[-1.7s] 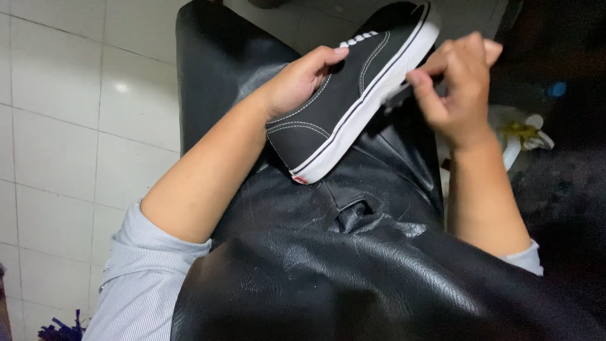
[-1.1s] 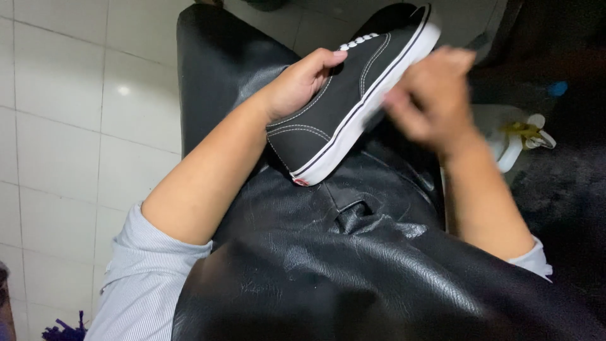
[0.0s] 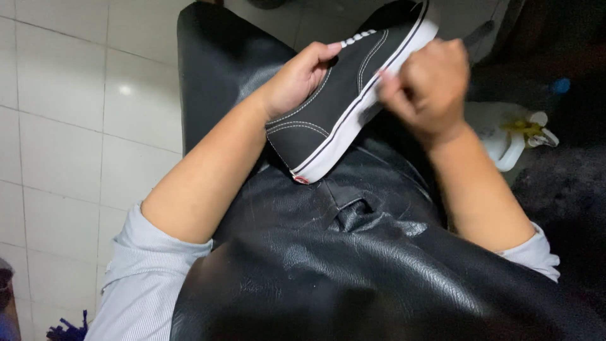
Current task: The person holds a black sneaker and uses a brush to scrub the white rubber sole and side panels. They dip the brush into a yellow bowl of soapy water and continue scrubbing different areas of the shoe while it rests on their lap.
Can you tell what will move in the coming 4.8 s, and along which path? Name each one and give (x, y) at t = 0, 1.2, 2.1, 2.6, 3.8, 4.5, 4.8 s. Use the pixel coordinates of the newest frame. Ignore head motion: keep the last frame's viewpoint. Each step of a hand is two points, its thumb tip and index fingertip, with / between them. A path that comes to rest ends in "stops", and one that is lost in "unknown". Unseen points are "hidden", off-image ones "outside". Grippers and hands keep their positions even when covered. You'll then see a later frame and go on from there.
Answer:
black scrub brush with white bristles: (373, 102) (373, 99) (340, 165) (394, 94) (373, 127) (392, 101) (382, 113)
left hand: (336, 45)/(369, 64) (338, 49)/(368, 66) (343, 57)/(359, 71) (348, 60)/(359, 77) (344, 67)/(355, 81) stops
right hand: (383, 68)/(412, 89) (392, 54)/(419, 83) (346, 124)/(374, 145) (406, 52)/(427, 78) (383, 83)/(403, 101) (409, 57)/(428, 78) (394, 68)/(421, 92)

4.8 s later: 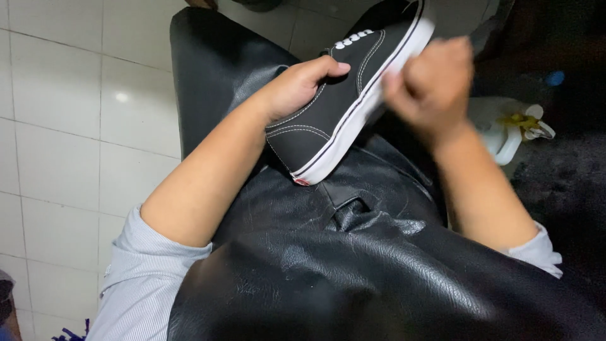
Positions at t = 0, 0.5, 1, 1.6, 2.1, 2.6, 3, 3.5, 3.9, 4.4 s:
black sneaker with white sole: (345, 96) (346, 97) (347, 100) (345, 98) (342, 95) (344, 94) (343, 93) (342, 89) (319, 121) (326, 126)
black scrub brush with white bristles: (378, 112) (379, 106) (370, 116) (344, 145) (362, 108) (351, 131) (336, 152) (345, 147) (391, 128) (377, 118)
left hand: (343, 66)/(354, 82) (347, 65)/(357, 85) (348, 68)/(363, 86) (346, 66)/(361, 71) (342, 62)/(352, 82) (342, 62)/(356, 72) (342, 61)/(351, 79) (339, 66)/(347, 70) (321, 95)/(329, 99) (328, 97)/(337, 110)
right hand: (389, 66)/(416, 90) (397, 60)/(422, 89) (382, 71)/(408, 96) (352, 98)/(381, 125) (376, 67)/(400, 92) (370, 81)/(393, 107) (346, 108)/(380, 122) (364, 100)/(392, 127) (425, 81)/(445, 122) (397, 75)/(422, 102)

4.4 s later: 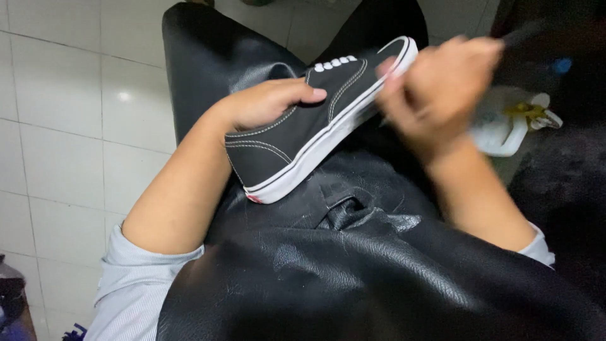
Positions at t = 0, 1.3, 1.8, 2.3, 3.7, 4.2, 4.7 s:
black scrub brush with white bristles: (371, 112) (398, 72) (357, 123) (409, 65) (403, 58) (353, 116) (405, 68)
left hand: (321, 92)/(331, 105) (309, 89)/(314, 99) (314, 92)/(327, 97) (314, 91)/(323, 101) (309, 94)/(312, 104) stops
right hand: (390, 66)/(417, 95) (424, 21)/(442, 54) (374, 74)/(398, 106) (439, 16)/(457, 45) (423, 2)/(442, 33) (361, 70)/(393, 100) (434, 18)/(448, 48)

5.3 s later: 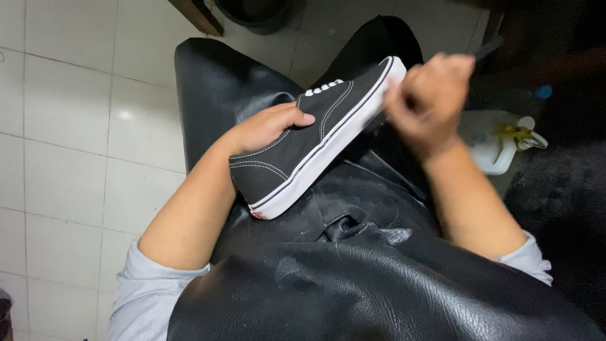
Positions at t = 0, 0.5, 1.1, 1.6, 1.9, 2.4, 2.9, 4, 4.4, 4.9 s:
black scrub brush with white bristles: (377, 120) (418, 71) (412, 82) (365, 139) (361, 140) (399, 98) (386, 116) (364, 138) (381, 123) (417, 68)
left hand: (309, 116)/(315, 123) (307, 120)/(318, 122) (314, 123)/(329, 131) (320, 129)/(336, 133) (321, 128)/(337, 131) (318, 126)/(333, 132) (317, 128)/(334, 130) (309, 122)/(321, 125) (308, 123)/(320, 125) (296, 104)/(323, 126)
right hand: (392, 78)/(407, 99) (445, 31)/(457, 59) (438, 37)/(453, 63) (372, 93)/(396, 119) (367, 95)/(391, 118) (418, 58)/(431, 82) (403, 69)/(417, 94) (373, 92)/(394, 119) (397, 77)/(413, 100) (443, 32)/(452, 57)

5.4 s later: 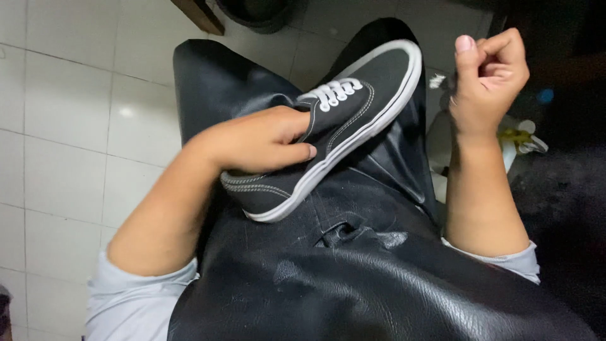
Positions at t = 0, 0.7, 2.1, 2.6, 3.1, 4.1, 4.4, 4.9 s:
black sneaker with white sole: (331, 131) (332, 103) (305, 115) (319, 109) (325, 117) (355, 107) (343, 80) (357, 69)
black scrub brush with white bristles: (445, 83) (470, 185) (453, 174) (468, 180) (477, 184) (497, 142) (474, 135) (376, 187)
left hand: (313, 153)/(306, 144) (277, 168)/(269, 177) (299, 176)/(310, 156) (287, 183)/(281, 190) (293, 171)/(291, 185) (312, 140)/(333, 143) (309, 128)/(318, 121) (331, 135)/(316, 139)
right hand: (466, 37)/(479, 66) (457, 172)/(445, 102) (421, 152)/(446, 139) (444, 158)/(481, 139) (454, 162)/(491, 142) (492, 93)/(451, 123) (472, 87)/(426, 97) (354, 147)/(358, 141)

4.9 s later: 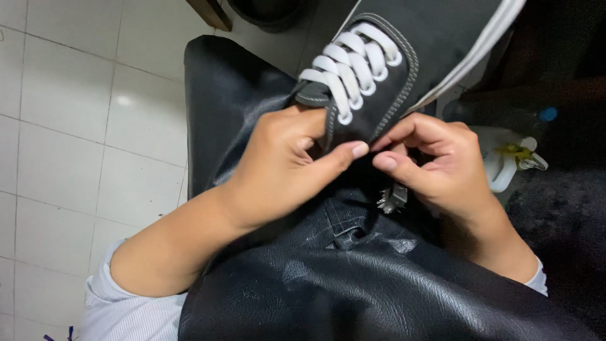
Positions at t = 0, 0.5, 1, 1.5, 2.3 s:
black sneaker with white sole: (388, 81) (377, 94) (376, 87) (378, 85) hidden
black scrub brush with white bristles: (396, 196) (399, 195) (407, 192) (410, 192) outside
left hand: (361, 145)/(345, 147) (363, 169)/(344, 172) (358, 151)/(344, 157) (356, 145)/(350, 147) unknown
right hand: (376, 156)/(379, 150) (381, 148)/(401, 157) (391, 142)/(403, 155) (396, 135)/(401, 151) outside

